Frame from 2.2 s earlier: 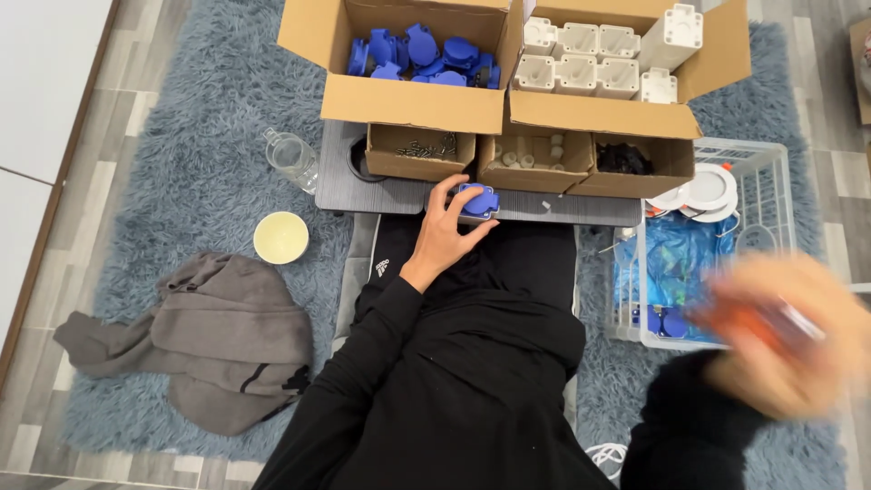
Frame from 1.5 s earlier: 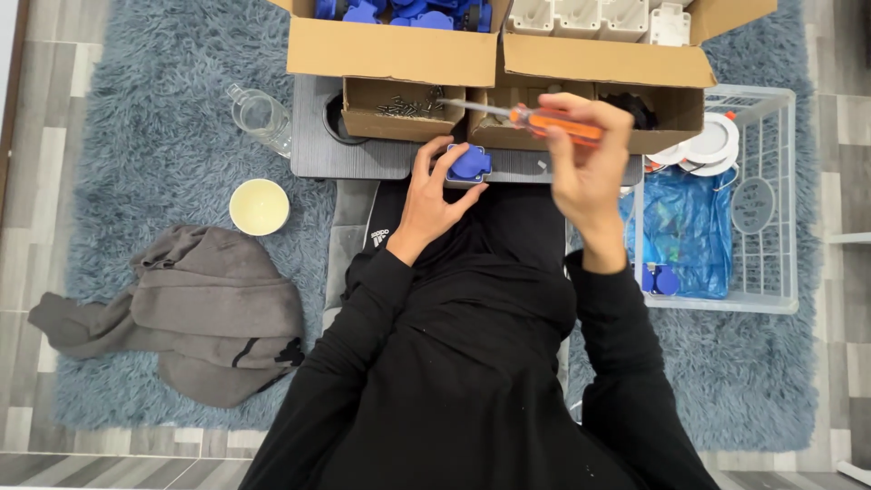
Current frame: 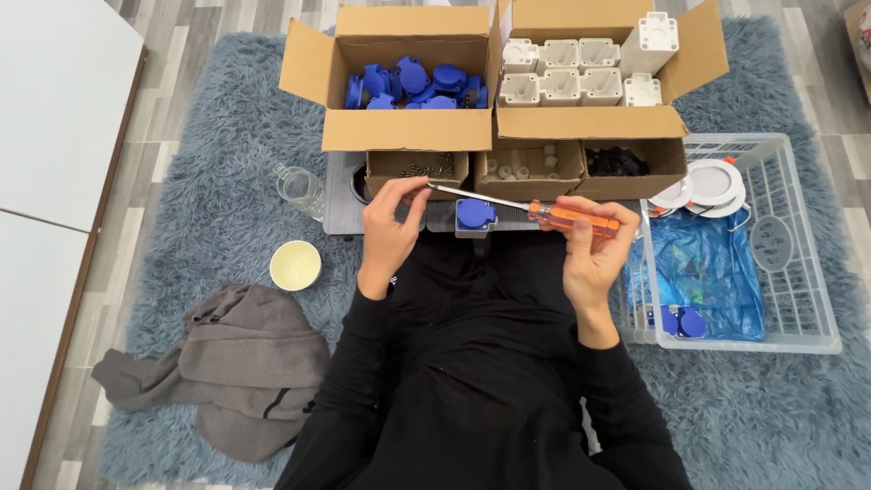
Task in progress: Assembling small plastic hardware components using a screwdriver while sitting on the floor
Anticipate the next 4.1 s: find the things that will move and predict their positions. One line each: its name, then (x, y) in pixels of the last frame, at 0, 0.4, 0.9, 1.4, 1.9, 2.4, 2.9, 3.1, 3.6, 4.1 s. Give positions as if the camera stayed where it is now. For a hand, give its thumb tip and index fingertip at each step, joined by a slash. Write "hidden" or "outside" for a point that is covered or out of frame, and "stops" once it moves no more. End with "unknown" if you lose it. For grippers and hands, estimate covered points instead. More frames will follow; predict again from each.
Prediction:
orange-handled screwdriver: (539, 211) (546, 221) (549, 233) (545, 237) (490, 249) (411, 199) (427, 179) (444, 176) (460, 186) (460, 184)
small metal screw: (427, 184) (431, 205) (433, 226) (442, 247) (447, 240) (453, 232) (460, 222) (462, 222) hidden hidden
left hand: (431, 190)/(431, 178) (433, 211)/(433, 197) (428, 228)/(433, 217) (436, 251)/(444, 246) (493, 263)/(497, 228) (434, 212)/(392, 164) (446, 186)/(406, 137) (462, 194)/(433, 140) (459, 181)/(471, 147) (457, 183)/(469, 148)
right hand: (589, 219)/(603, 210) (601, 224)/(609, 216) (606, 231)/(613, 221) (577, 235)/(606, 202) (473, 257)/(490, 213) (500, 224)/(509, 211) (466, 237)/(477, 210) stops

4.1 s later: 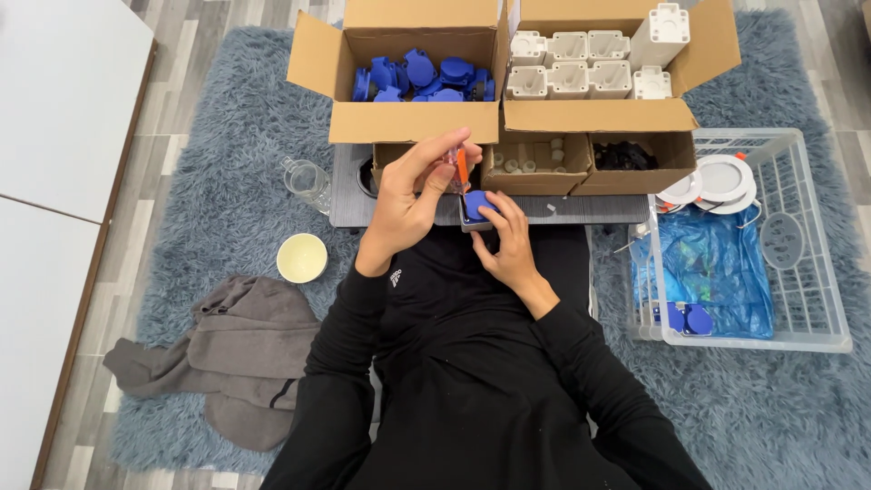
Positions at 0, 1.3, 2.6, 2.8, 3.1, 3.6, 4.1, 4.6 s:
left hand: (459, 169)/(470, 133) (454, 168)/(461, 125) (470, 174)/(470, 129) (476, 177)/(471, 130) (475, 175)/(470, 129) (474, 170)/(469, 131) (462, 171)/(466, 132) (466, 179)/(470, 138)

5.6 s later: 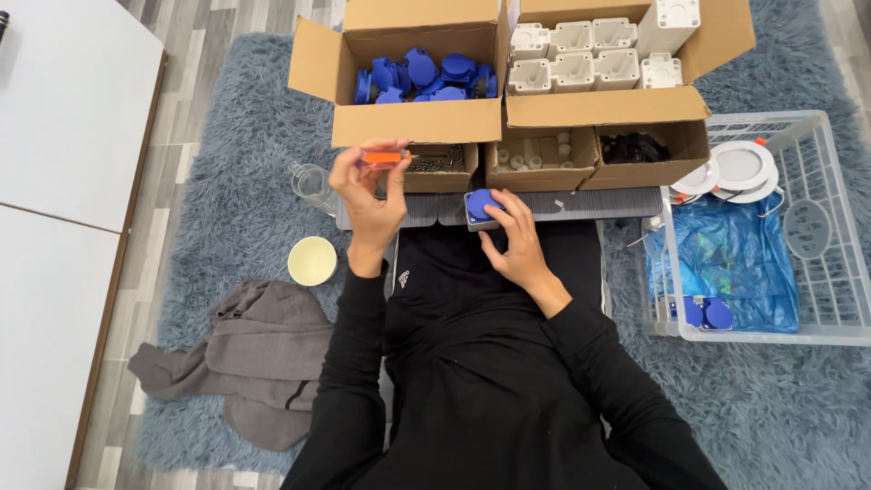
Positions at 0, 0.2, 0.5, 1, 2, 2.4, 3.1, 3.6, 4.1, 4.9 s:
orange-handled screwdriver: (396, 159) (404, 160) (402, 161) (371, 175) (355, 184) (349, 195) (362, 201) (369, 197) (394, 198) (386, 193)
small metal screw: hidden hidden hidden (431, 158) (448, 161) (463, 173) (474, 182) (477, 191) (491, 201) (500, 185)
left hand: (403, 158)/(356, 142) (412, 159)/(373, 144) (409, 159)/(370, 146) (373, 175)/(311, 176) (353, 181)/(260, 191) (340, 192)/(239, 201) (353, 199)/(250, 207) (365, 195)/(261, 200) (392, 195)/(298, 192) (378, 191)/(289, 193)
right hand: (478, 229)/(483, 203) (478, 229)/(483, 203) (477, 229)/(483, 204) (466, 221)/(469, 202) (446, 162)/(441, 157) (466, 175)/(465, 163) (483, 178)/(478, 166) (486, 188)/(481, 177) (501, 196)/(500, 181) (517, 180)/(516, 167)

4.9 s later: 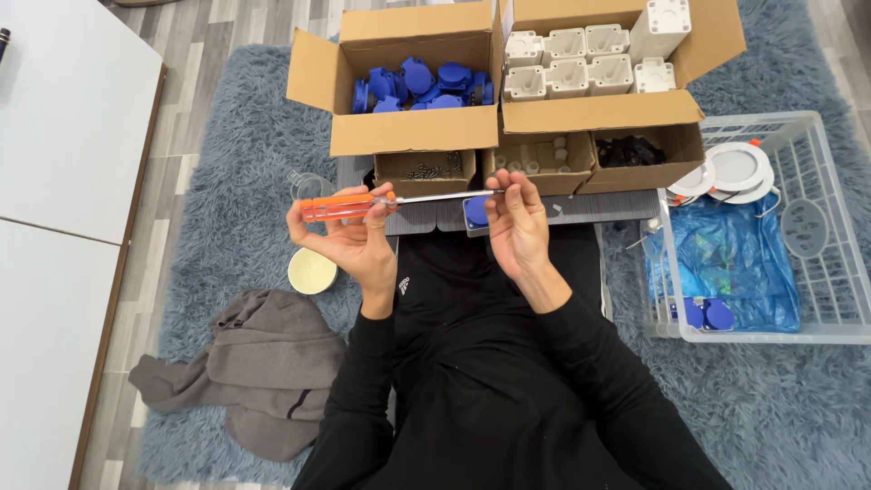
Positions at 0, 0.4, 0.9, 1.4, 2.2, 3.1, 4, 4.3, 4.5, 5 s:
orange-handled screwdriver: (388, 201) (392, 202) (400, 206) (347, 203) (377, 169) (424, 163) (444, 166) (439, 164) stops
small metal screw: (499, 192) (504, 190) (509, 190) (473, 194) (443, 207) (456, 214) hidden hidden hidden hidden
left hand: (380, 200)/(292, 203) (388, 198)/(300, 202) (390, 202)/(306, 210) (338, 196)/(240, 206) (395, 169)/(319, 131) (444, 172)/(397, 120) (444, 157)/(437, 115) (444, 159)/(435, 117) (448, 159)/(435, 117) (453, 163)/(431, 116)
right hand: (517, 186)/(515, 173) (523, 183)/(521, 169) (527, 185)/(527, 171) (494, 212)/(514, 168) (460, 231)/(468, 234) stops

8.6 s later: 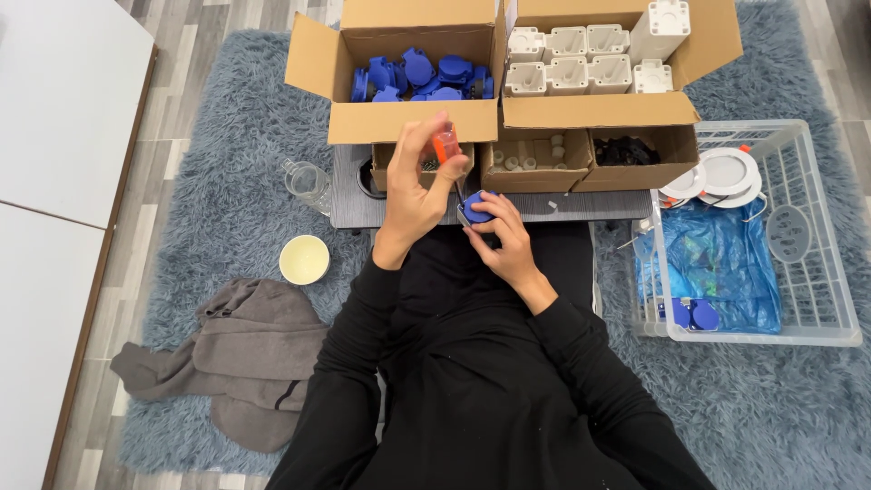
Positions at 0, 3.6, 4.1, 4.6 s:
orange-handled screwdriver: (449, 155) (498, 313) (503, 313) (499, 307)
left hand: (464, 159)/(444, 111) (518, 336)/(531, 313) (525, 330)/(539, 309) (483, 253)/(479, 235)

